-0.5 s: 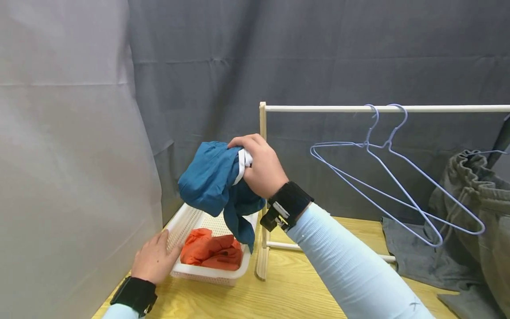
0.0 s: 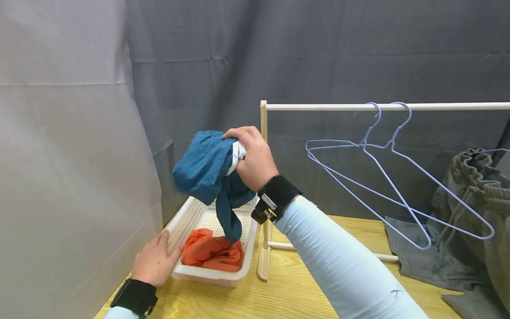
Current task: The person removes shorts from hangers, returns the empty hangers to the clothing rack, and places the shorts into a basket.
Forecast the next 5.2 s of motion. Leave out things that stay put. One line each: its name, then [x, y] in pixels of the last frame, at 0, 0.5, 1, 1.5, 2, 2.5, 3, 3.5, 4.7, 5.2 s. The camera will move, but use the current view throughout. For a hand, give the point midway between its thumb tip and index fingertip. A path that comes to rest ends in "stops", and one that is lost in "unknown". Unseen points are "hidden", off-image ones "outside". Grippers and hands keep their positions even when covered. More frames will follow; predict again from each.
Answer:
teal shorts with white drawstring: [216, 175] [215, 189] [213, 204] [215, 216] [211, 223] [211, 221] [224, 226] stops
right hand: [241, 147] [239, 162] [235, 181] [237, 195] [236, 200] [236, 201] [238, 205] [242, 210] [317, 238] [346, 248]

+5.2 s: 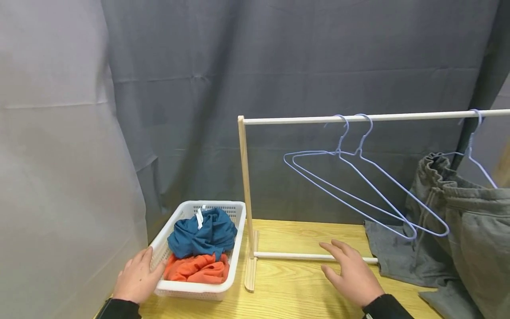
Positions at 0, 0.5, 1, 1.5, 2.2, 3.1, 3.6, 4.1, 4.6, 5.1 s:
left hand: [169, 251] [170, 249] [189, 228] [224, 203] [252, 187] [259, 178] stops
right hand: [326, 252] [340, 259] [342, 263] [342, 263] [344, 265] [346, 268] [346, 268] [364, 270] [400, 261] [441, 235]

